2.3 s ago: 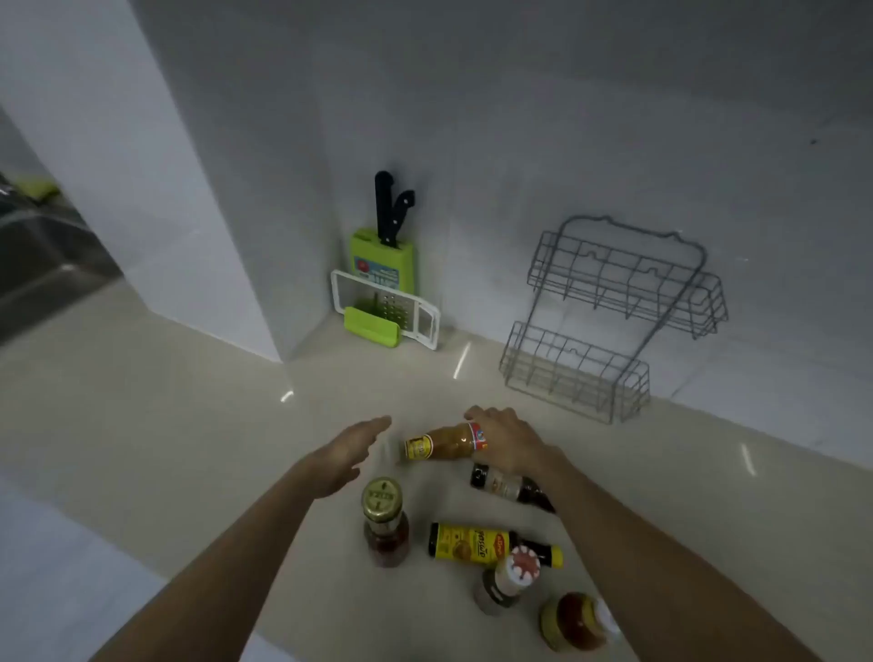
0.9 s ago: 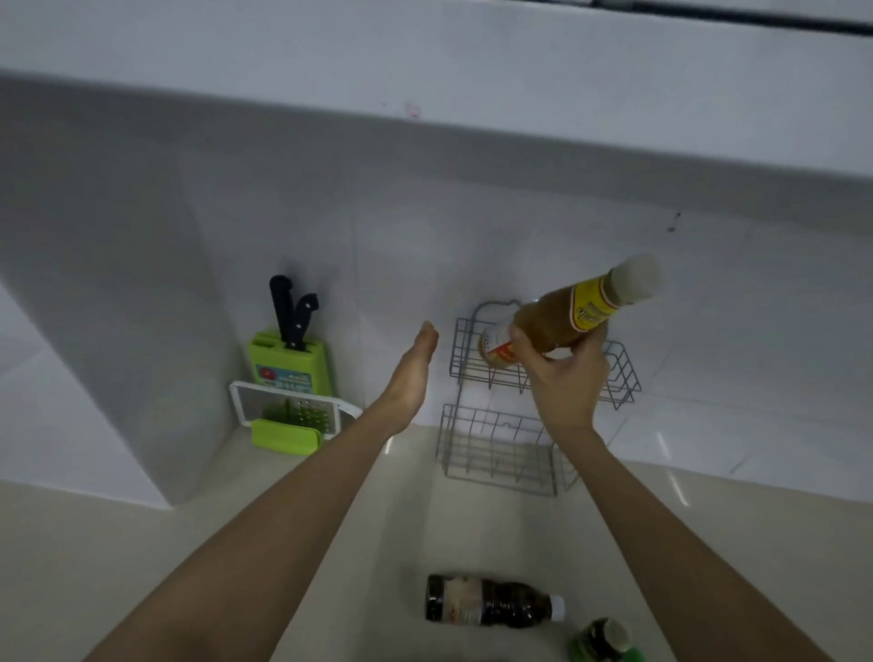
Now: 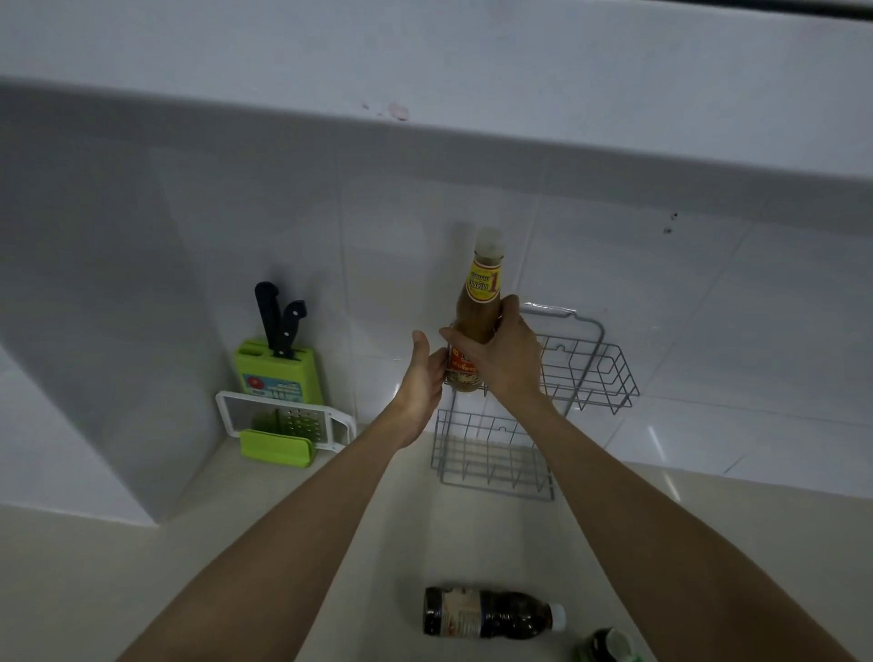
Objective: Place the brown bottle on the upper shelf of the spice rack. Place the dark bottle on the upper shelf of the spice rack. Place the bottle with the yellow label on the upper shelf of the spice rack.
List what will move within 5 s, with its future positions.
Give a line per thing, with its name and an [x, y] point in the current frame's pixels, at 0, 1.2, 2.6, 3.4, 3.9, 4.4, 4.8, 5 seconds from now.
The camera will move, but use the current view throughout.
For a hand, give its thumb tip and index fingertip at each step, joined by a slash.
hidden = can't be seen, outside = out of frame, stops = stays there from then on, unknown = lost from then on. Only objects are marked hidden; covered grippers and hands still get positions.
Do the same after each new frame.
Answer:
dark bottle with white cap: [491, 613] [474, 616] [571, 333] [515, 336] stops
Maggi bottle with yellow label: outside outside outside outside outside outside [448, 658] [450, 659]
left hand: [420, 333]/[447, 350] [422, 531]/[424, 533] [441, 346]/[429, 331] [443, 337]/[457, 335] [459, 436]/[457, 426] [432, 524]/[433, 522] [427, 529]/[428, 527] [423, 528]/[423, 526]
right hand: [441, 330]/[489, 317] [509, 623]/[482, 577] [554, 348]/[592, 310] [503, 337]/[520, 308] [497, 468]/[487, 450] outside [489, 598]/[513, 584] [447, 611]/[468, 644]

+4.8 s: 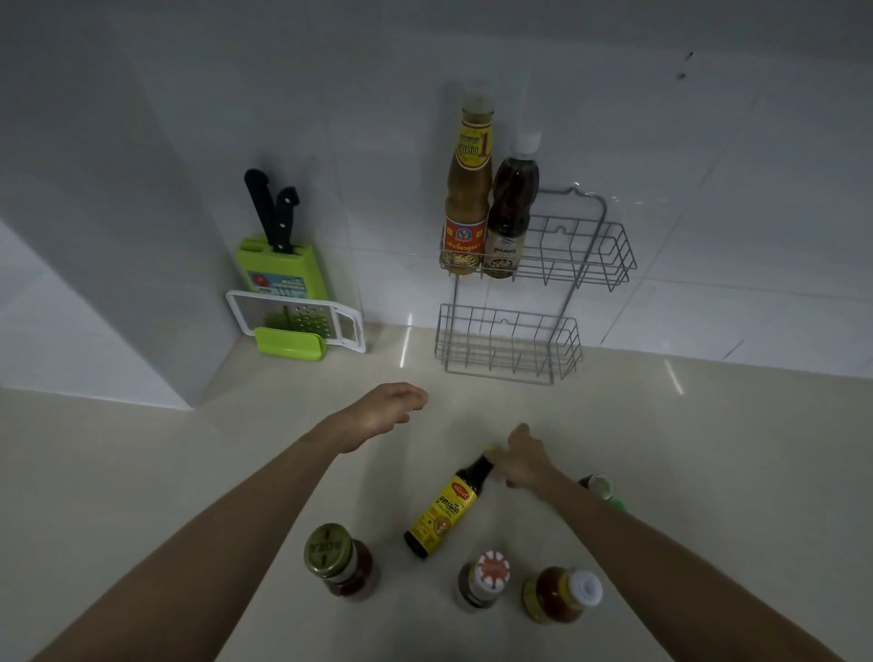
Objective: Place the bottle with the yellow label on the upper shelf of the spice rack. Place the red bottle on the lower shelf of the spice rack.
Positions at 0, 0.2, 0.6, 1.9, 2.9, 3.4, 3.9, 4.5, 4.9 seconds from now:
Maggi bottle with yellow label: [452, 504] [452, 500] [475, 430] [550, 215] stops
red sauce bottle with gold cap: [342, 564] [342, 564] [342, 564] [342, 564] [342, 564] [352, 565] [390, 475] [407, 488] [406, 487]
left hand: [427, 396]/[429, 397] [423, 396]/[425, 398] [425, 374]/[429, 375] [467, 215]/[455, 204] [275, 490]/[296, 450] [382, 580]/[365, 555] [416, 485]/[422, 476] [439, 505]/[443, 496] [440, 505]/[444, 497]
right hand: [487, 457]/[510, 449] [449, 466]/[468, 492] [465, 403]/[482, 406] [525, 238]/[547, 201] [386, 481]/[381, 463] [311, 579]/[340, 528] [367, 427]/[359, 392] [431, 419]/[383, 391] [418, 432]/[400, 400]

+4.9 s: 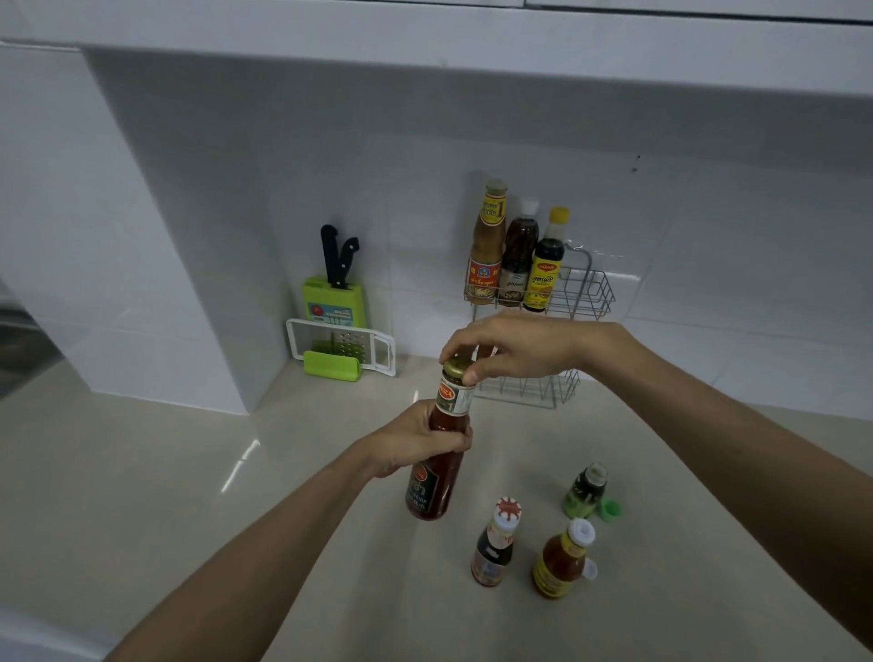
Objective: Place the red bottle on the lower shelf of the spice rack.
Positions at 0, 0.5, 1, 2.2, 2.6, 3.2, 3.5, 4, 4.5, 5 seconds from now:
red sauce bottle with gold cap: [441, 445] [443, 450] [439, 465] [475, 382] [495, 343] [479, 335] [477, 336] [470, 343] stops
left hand: [470, 446]/[473, 438] [472, 445]/[472, 438] [464, 472]/[470, 463] [489, 442]/[464, 403] [447, 394]/[445, 361] [455, 376]/[451, 348] [460, 380]/[462, 350] [456, 382]/[460, 346] [464, 378]/[460, 350] [457, 496]/[489, 451]
right hand: [460, 375]/[445, 360] [441, 362]/[466, 363] [443, 410]/[459, 377] [465, 349]/[482, 344] [485, 351]/[502, 335] [472, 344]/[484, 332] [470, 337]/[484, 330] [463, 333]/[480, 329] [487, 352]/[498, 336] [544, 421]/[535, 413]

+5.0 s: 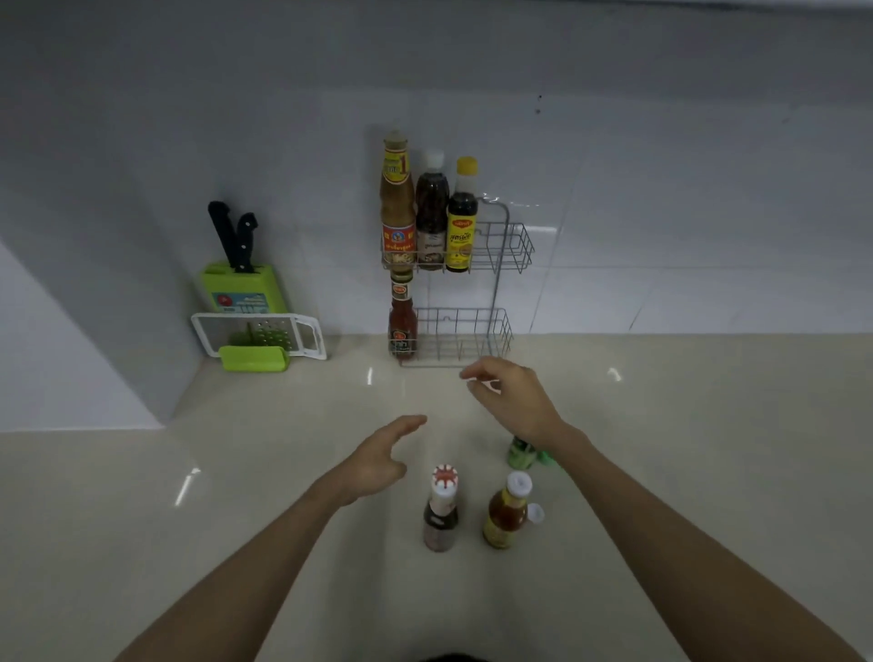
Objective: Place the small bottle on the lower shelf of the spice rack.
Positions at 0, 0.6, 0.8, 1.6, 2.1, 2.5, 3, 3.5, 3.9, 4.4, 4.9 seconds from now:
small dark bottle with red-and-white cap: [441, 512] [441, 494] [443, 456] [447, 400] [433, 405] [445, 421] [427, 447] [433, 400] [423, 378] [449, 308] [433, 315]
left hand: [397, 473]/[425, 422] [470, 499]/[466, 477] [473, 457]/[470, 445] [476, 401]/[471, 393] [463, 400]/[460, 393] [477, 424]/[477, 416] [454, 452]/[456, 445] [464, 438]/[447, 403] [452, 414]/[437, 391] [397, 353]/[385, 317] [396, 347]/[398, 309]
right hand: [473, 383]/[463, 376] [444, 462]/[431, 442] [454, 398]/[431, 389] [443, 301]/[462, 322] [444, 338]/[438, 330] [448, 352]/[476, 337] [436, 383]/[464, 366] [422, 311]/[455, 331] [406, 349]/[423, 347] [445, 296]/[454, 293] [423, 302]/[432, 300]

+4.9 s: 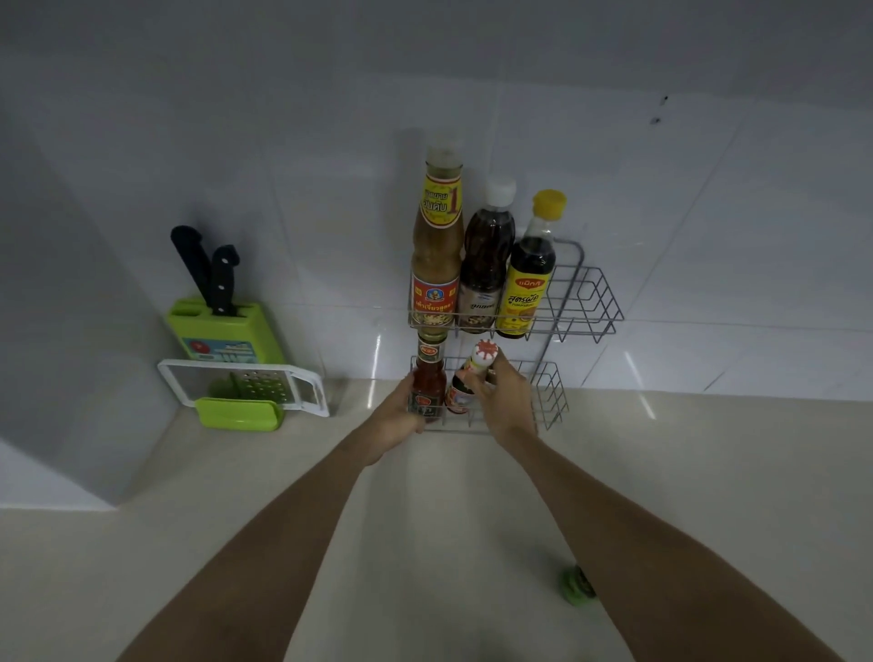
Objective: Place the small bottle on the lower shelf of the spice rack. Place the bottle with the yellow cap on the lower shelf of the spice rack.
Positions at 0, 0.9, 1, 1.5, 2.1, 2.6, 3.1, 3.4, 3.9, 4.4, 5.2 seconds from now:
orange chili sauce bottle with yellow label: outside outside outside outside outside outside [558, 645] [560, 628] [557, 631] [539, 626] [535, 611]
white bottle cap: outside outside outside outside hidden hidden outside [661, 644] hidden hidden [580, 540]
left hand: [420, 432]/[424, 370] [430, 442]/[427, 380] [435, 460]/[427, 392] outside/[558, 625] outside outside outside/[600, 643] outside/[621, 627] outside/[615, 636] [593, 657]/[588, 609] [590, 656]/[568, 581]
right hand: [460, 371]/[472, 366] [470, 389]/[488, 367] [485, 400]/[502, 376] [603, 564]/[589, 546] outside outside/[626, 649] [626, 646]/[622, 617] [636, 608]/[607, 563] [630, 615]/[626, 562] [565, 537]/[608, 550] [537, 527]/[556, 532]

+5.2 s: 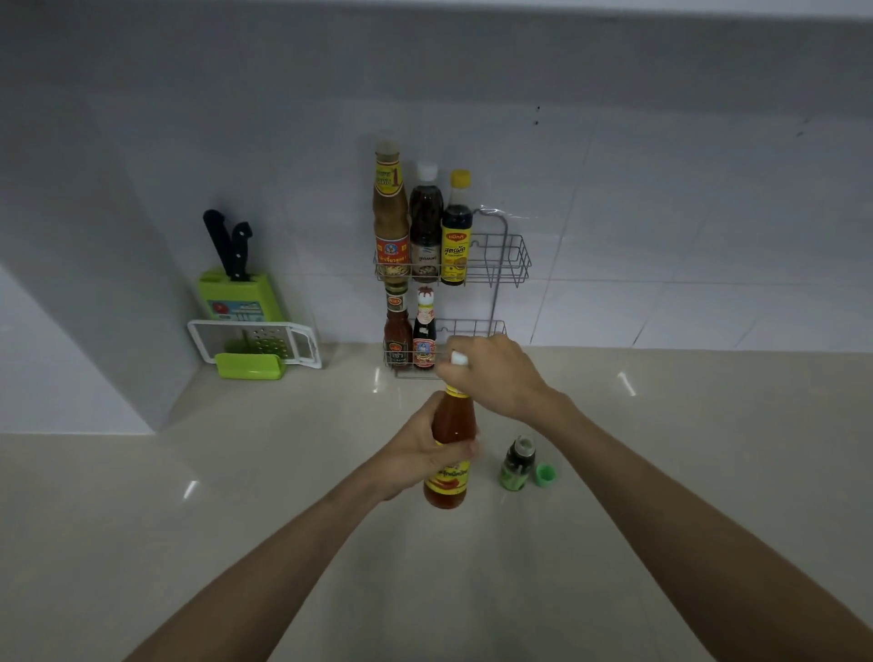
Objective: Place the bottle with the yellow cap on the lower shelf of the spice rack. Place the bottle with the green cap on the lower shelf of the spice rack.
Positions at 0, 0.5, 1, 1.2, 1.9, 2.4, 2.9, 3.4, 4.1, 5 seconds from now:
orange chili sauce bottle with yellow label: [452, 440] [457, 378] [457, 315] [449, 322] [448, 329] stops
small dark bottle with green label: [517, 464] [517, 464] [517, 464] [517, 464] [517, 464] [517, 464] [519, 462] [508, 454] [474, 421] [456, 430]
white bottle cap: [460, 359] [471, 322] [468, 305] [457, 304] stops
green bottle cap: [544, 475] [544, 475] [544, 475] [544, 475] [544, 475] [544, 475] [546, 475] [552, 446] [488, 380] [462, 376]
left hand: [478, 449]/[471, 415] [472, 421]/[457, 377] [431, 363]/[416, 320] [432, 360]/[420, 317] [433, 365]/[420, 321] [446, 386]/[441, 338] [528, 478]/[519, 432] [527, 460]/[519, 440] [498, 417]/[490, 398] [475, 428]/[477, 403]
right hand: [440, 364]/[455, 372] [443, 348]/[461, 349] [451, 319]/[459, 309] [441, 319]/[455, 315] [439, 320]/[456, 313] [504, 344]/[501, 324] [555, 486]/[543, 457] [549, 460]/[548, 437] [493, 388]/[471, 370] [455, 385]/[462, 372]

